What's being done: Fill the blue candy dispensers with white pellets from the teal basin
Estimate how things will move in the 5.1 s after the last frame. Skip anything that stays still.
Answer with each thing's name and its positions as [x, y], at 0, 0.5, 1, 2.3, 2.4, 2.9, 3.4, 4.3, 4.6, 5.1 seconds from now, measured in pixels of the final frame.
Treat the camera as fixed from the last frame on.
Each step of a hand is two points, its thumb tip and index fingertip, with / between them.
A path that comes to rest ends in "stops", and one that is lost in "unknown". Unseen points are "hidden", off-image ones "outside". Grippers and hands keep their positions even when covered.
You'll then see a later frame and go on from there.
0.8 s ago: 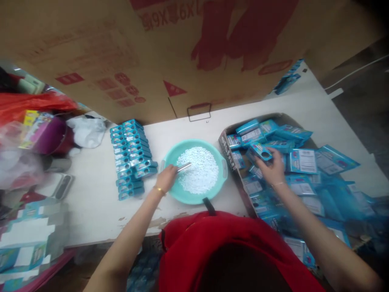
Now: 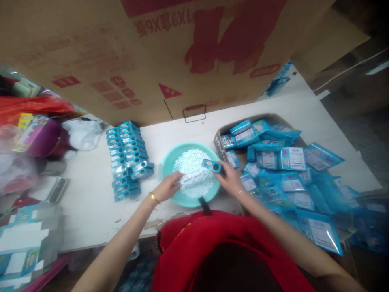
metal scoop: [190, 177] [196, 174] [195, 174] [186, 160] [192, 167] [193, 179] [198, 172] [195, 184] [193, 172] [184, 163]
blue candy dispenser: [212, 165] [201, 172] [209, 163] [211, 162] [210, 160] [210, 161] [203, 170] [208, 164] [203, 169] [208, 164]
left hand: [182, 183]/[187, 178] [185, 179]/[189, 178] [190, 178]/[196, 177] [180, 166]/[184, 164] [188, 171]/[193, 168] [188, 184]/[191, 179] [188, 177]/[192, 174] [192, 188]/[193, 183] [184, 177]/[188, 176] [177, 169]/[180, 167]
right hand: [215, 173]/[216, 163] [207, 179]/[200, 170] [212, 170]/[213, 161] [212, 170]/[212, 160] [212, 168]/[213, 159] [211, 169]/[211, 160] [205, 177]/[201, 168] [209, 170]/[209, 161] [206, 175]/[202, 166] [208, 171]/[207, 162]

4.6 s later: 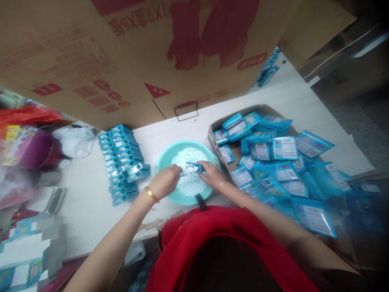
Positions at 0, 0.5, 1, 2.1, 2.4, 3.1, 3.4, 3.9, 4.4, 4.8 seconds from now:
metal scoop: [187, 170] [179, 162] [197, 186] [199, 182] [157, 187] [141, 176] [177, 187] [198, 176] [186, 174] [193, 174]
blue candy dispenser: [195, 167] [200, 163] [202, 160] [198, 184] [163, 188] [138, 178] [138, 183] stops
blue candy dispenser: [227, 153] [227, 153] [227, 153] [227, 153] [227, 155] [228, 153] [239, 154] [227, 180] [204, 176] [198, 177]
left hand: [178, 177]/[183, 175] [172, 169]/[175, 166] [194, 190]/[197, 185] [191, 189]/[192, 178] [155, 197]/[152, 191] [144, 184]/[138, 180] [172, 189]/[174, 189] [200, 180]/[200, 177] [180, 179]/[181, 176] [181, 178]/[183, 180]
right hand: [201, 172]/[196, 163] [203, 168]/[201, 160] [204, 165]/[204, 157] [195, 189]/[191, 178] [229, 152]/[232, 147] [224, 158]/[230, 148] [233, 159]/[239, 150] [231, 174]/[217, 171] [202, 184]/[204, 165] [200, 185]/[198, 167]

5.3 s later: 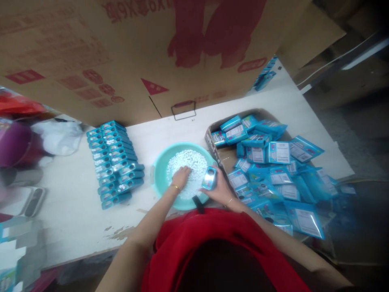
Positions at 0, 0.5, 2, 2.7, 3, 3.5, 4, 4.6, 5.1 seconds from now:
metal scoop: [189, 170] [184, 175] [188, 177] [182, 164] [190, 176] [188, 178] [196, 181] [195, 182] [177, 180]
blue candy dispenser: [209, 178] [201, 179] [200, 182] [199, 179] [203, 181] [203, 184] [197, 182] [206, 177] [202, 180]
left hand: [187, 175]/[192, 172] [178, 181]/[181, 176] [181, 180]/[184, 175] [174, 171]/[177, 168] [188, 180]/[192, 179] [181, 183]/[183, 177] [185, 187]/[188, 186] [191, 189]/[195, 188] [170, 186]/[173, 182]
right hand: [201, 190]/[212, 167] [197, 188]/[203, 168] [197, 190]/[202, 170] [197, 186]/[201, 169] [197, 191]/[203, 170] [198, 193]/[204, 172] [198, 189]/[198, 172] [198, 188]/[207, 167] [199, 187]/[203, 169]

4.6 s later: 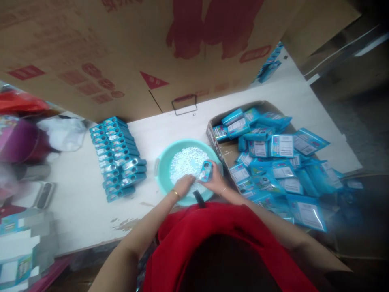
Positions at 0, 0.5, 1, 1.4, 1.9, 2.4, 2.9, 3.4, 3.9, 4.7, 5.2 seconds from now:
metal scoop: [196, 176] [177, 174] [194, 175] [196, 165] [161, 175] [136, 183] [187, 168] [193, 186] [192, 181] [190, 162] [202, 185]
blue candy dispenser: [206, 171] [202, 173] [195, 175] [191, 173] [155, 180] [136, 185] [134, 187] stops
blue candy dispenser: hidden hidden hidden hidden [264, 136] [244, 157] [212, 198] [216, 174] [198, 176] [227, 158] [233, 152]
cardboard box of blue dispensers: [271, 162] [271, 162] [271, 162] [271, 162] [271, 162] [271, 162] [271, 162] [271, 162] [271, 162] [275, 159] [297, 153]
left hand: [192, 183]/[195, 182] [170, 180]/[174, 175] [181, 181]/[184, 180] [194, 177]/[188, 178] [154, 187]/[155, 181] [132, 193]/[131, 185] [185, 173]/[188, 171] [188, 190]/[191, 186] [183, 187]/[188, 182] [185, 167]/[189, 163] [201, 192]/[204, 186]
right hand: [198, 181]/[208, 161] [200, 181]/[204, 163] [195, 183]/[196, 166] [189, 183]/[192, 164] [259, 132]/[280, 129] [253, 155]/[250, 142] [213, 197]/[207, 188] [215, 177]/[218, 167] [206, 182]/[199, 173] [226, 158]/[229, 151] [234, 155]/[233, 146]

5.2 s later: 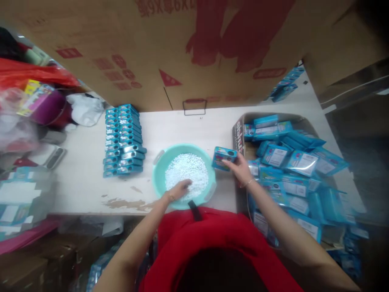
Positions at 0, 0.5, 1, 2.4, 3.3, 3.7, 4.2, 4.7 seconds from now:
metal scoop: [191, 184] [181, 177] [191, 177] [182, 175] [193, 182] [186, 182] [193, 174] [190, 178]
blue candy dispenser: [224, 158] [198, 172] [198, 176] [192, 171] [198, 164] [199, 166] [197, 174] [199, 166]
left hand: [187, 190]/[193, 185] [170, 185]/[176, 179] [179, 182]/[187, 177] [173, 181]/[178, 177] [188, 187]/[194, 186] [180, 188]/[184, 183] [184, 179]/[187, 178] [186, 183]/[191, 182]
right hand: [224, 161]/[226, 153] [202, 179]/[198, 169] [201, 181]/[196, 172] [199, 176]/[194, 167] [199, 170]/[199, 161] [200, 171]/[199, 163] [199, 177]/[192, 169] [199, 171]/[198, 162]

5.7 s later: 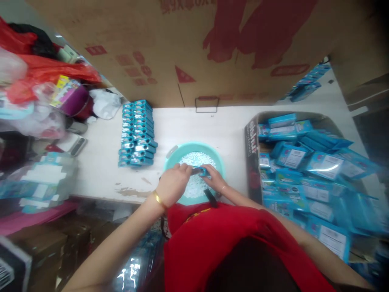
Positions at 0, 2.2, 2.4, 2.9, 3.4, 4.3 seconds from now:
metal scoop: [196, 170] [191, 186] [201, 178] [202, 170] [210, 169] [205, 179]
blue candy dispenser: hidden hidden [227, 195] [231, 175] [216, 171] [223, 160]
left hand: [189, 177]/[191, 173] [188, 189]/[191, 189] [200, 182]/[202, 179] [195, 174]/[198, 169] [199, 173]/[202, 174] [201, 182]/[205, 180]

